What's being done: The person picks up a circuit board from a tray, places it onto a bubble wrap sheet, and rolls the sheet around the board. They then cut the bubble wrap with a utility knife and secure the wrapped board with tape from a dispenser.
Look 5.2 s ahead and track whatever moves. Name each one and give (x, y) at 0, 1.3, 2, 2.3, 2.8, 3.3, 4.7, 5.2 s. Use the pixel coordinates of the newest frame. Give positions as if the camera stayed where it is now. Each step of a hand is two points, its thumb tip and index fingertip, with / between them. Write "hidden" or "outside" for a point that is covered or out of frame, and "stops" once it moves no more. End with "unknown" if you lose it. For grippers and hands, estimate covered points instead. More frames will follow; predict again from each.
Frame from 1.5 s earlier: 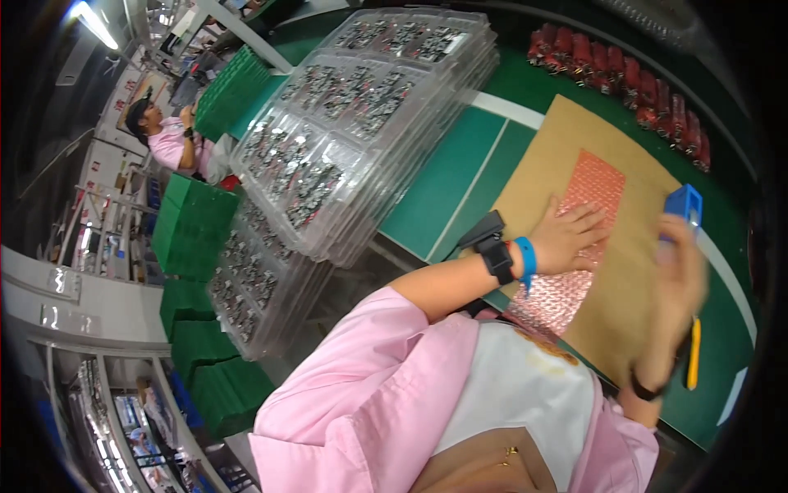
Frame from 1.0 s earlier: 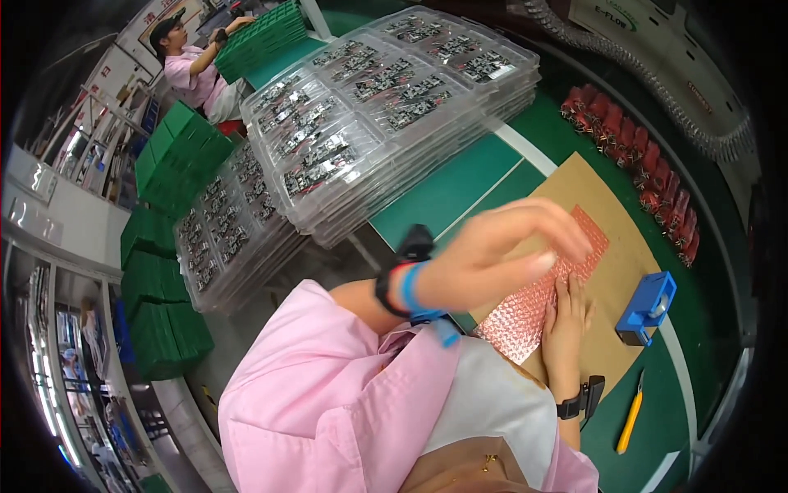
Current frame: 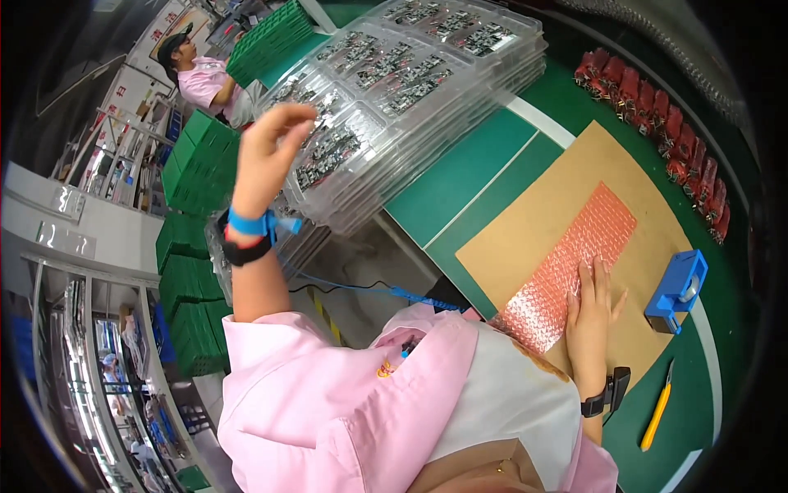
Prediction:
circuit board with wires: (327, 158) (500, 152) (540, 126) (527, 135) stops
left hand: (309, 131)/(309, 116) (484, 165)/(476, 145) (540, 140)/(534, 126) (381, 145)/(381, 121) (308, 136)/(303, 120) stops
right hand: (578, 297)/(585, 266) (578, 312)/(590, 278) (580, 317)/(590, 284) unknown

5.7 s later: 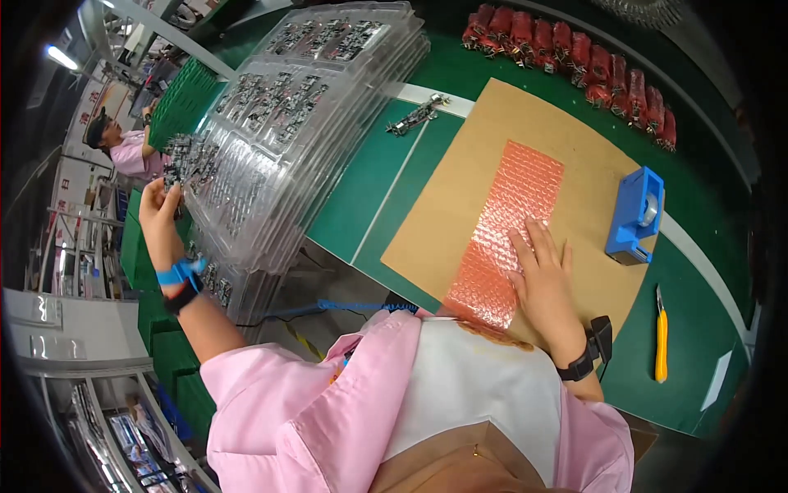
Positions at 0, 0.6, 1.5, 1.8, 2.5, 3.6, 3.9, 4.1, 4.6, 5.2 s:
circuit board with wires: (180, 163) (390, 145) (384, 191) stops
circuit board with wires: (187, 155) (396, 139) (398, 151) stops
circuit board with wires: (203, 166) (203, 166) (203, 166) (203, 166) (185, 167) (472, 241) (526, 191) (547, 185) (544, 220) (535, 200)
left hand: (180, 185)/(173, 177) (384, 162)/(376, 150) (303, 205)/(294, 185) (164, 185)/(166, 179) (174, 181)/(166, 173) (485, 233)/(488, 197) (533, 209)/(541, 168) (537, 202)/(551, 176) (529, 214)/(534, 200) (538, 165)/(537, 154)
right hand: (522, 277)/(519, 236) (530, 260)/(530, 220) (511, 292)/(509, 254) (514, 299)/(515, 261) unknown

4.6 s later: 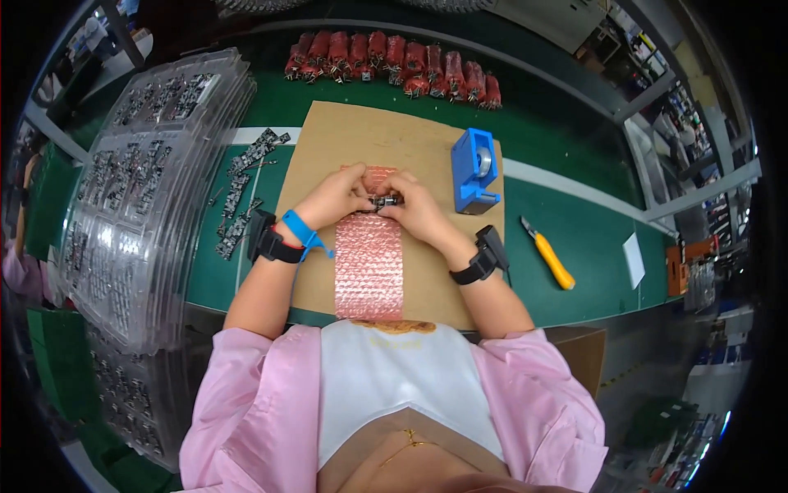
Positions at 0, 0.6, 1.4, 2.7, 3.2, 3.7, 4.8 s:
pink bubble wrap sheet: (369, 246) (369, 246) (374, 241) (380, 252) (383, 247) (381, 245) (376, 266)
circuit board with wires: (384, 201) (371, 188) (372, 193) hidden hidden hidden hidden
left hand: (367, 201)/(367, 188) (363, 156)/(358, 146) (373, 160)/(372, 156) (368, 207)/(375, 203) (381, 194)/(379, 186) (378, 191)/(381, 184) (380, 227)/(381, 203)
right hand: (383, 209)/(381, 189) (380, 192)/(387, 183) (383, 184)/(392, 176) (405, 205)/(405, 199) (418, 214)/(414, 207) (406, 198)/(406, 183) (303, 201)/(285, 193)

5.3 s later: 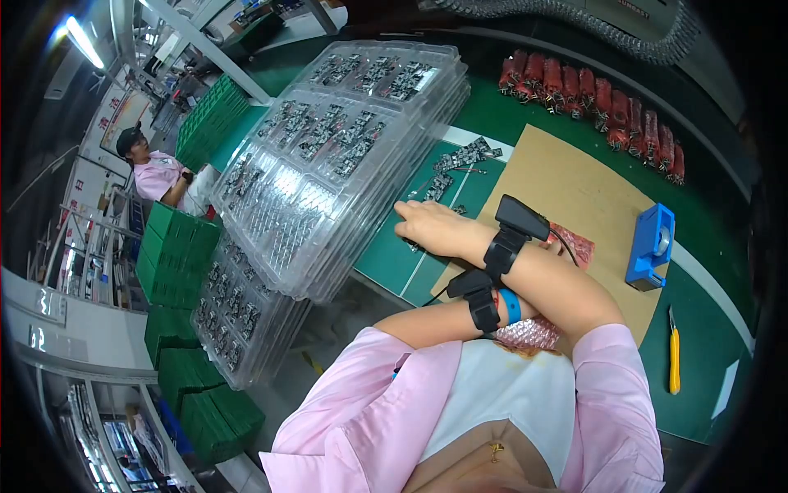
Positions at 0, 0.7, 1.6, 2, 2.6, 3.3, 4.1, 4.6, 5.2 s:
pink bubble wrap sheet: (542, 302) (539, 301) (569, 273) (557, 281) (557, 279) (556, 282) (561, 283) (562, 292) (564, 293)
circuit board with wires: (416, 234) (564, 229) (569, 254) (570, 232) (566, 235) (563, 234) (567, 239) hidden hidden
left hand: (557, 288)/(568, 267) (547, 267)/(561, 249) (585, 232)/(571, 237) (581, 223)/(574, 224) (572, 222)/(569, 221) (570, 227)/(570, 218) (572, 237)/(573, 227) (570, 252)/(575, 249) (569, 280)/(574, 257)
right hand: (412, 232)/(404, 230) (581, 237)/(590, 218) (599, 265)/(603, 253) (589, 240)/(590, 233) (588, 240)/(591, 234) (586, 237)/(590, 232) (585, 250)/(590, 235) (578, 268)/(586, 256) (579, 269)/(588, 262)

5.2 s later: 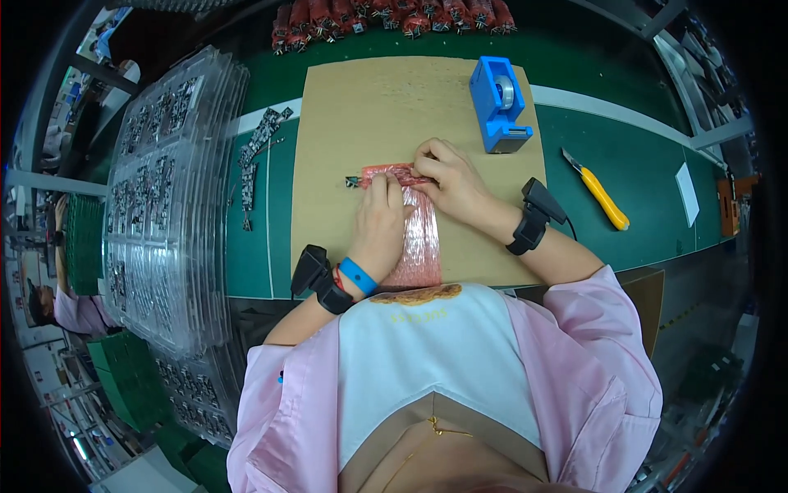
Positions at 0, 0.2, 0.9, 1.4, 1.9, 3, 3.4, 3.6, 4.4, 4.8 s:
pink bubble wrap sheet: (410, 224) (410, 234) (400, 260) (383, 266) (386, 222) (411, 224) (413, 223) (414, 222) (408, 224) (407, 229)
circuit board with wires: (248, 186) (248, 186) (248, 186) (257, 199) (421, 135) (428, 208) (422, 215) (424, 214) (411, 173) (399, 174)
left hand: (409, 207)/(397, 179) (407, 218)/(395, 186) (393, 229)/(400, 210) (379, 233)/(384, 211) (375, 204)/(379, 184) (414, 219)/(404, 177) (414, 192)/(402, 178) (422, 196)/(405, 186) (400, 159)/(391, 167) (395, 172)/(396, 162)
right hand: (417, 187)/(421, 174) (422, 195)/(422, 184) (319, 202)/(302, 196) (231, 219)/(227, 216) (384, 130)/(380, 115) (455, 222)/(446, 197) (453, 222)/(447, 206) (450, 223)/(444, 210) (422, 181)/(426, 169) (412, 170)/(420, 161)

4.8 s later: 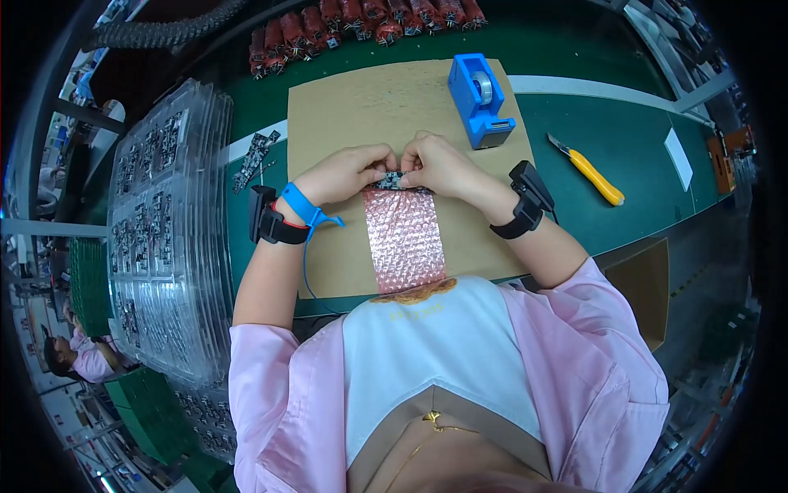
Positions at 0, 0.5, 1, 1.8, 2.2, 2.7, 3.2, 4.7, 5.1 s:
pink bubble wrap sheet: (405, 234) (404, 232) (404, 233) (406, 234) (404, 235) (406, 236) (410, 240) (418, 267) (411, 279)
left hand: (387, 180)/(387, 171) (383, 179)/(377, 167) (382, 189)/(379, 167) (373, 186)/(382, 168) (375, 186)/(381, 166) (374, 188)/(382, 171) (383, 193)/(386, 177) (402, 269)/(404, 246) (406, 285)/(403, 263)
right hand: (403, 176)/(410, 166) (391, 170)/(404, 168) (393, 165)/(408, 165) (396, 166)/(407, 168) (393, 167)/(404, 165) (396, 168)/(407, 161) (397, 193)/(403, 173) (427, 251)/(425, 246) (414, 270)/(410, 264)

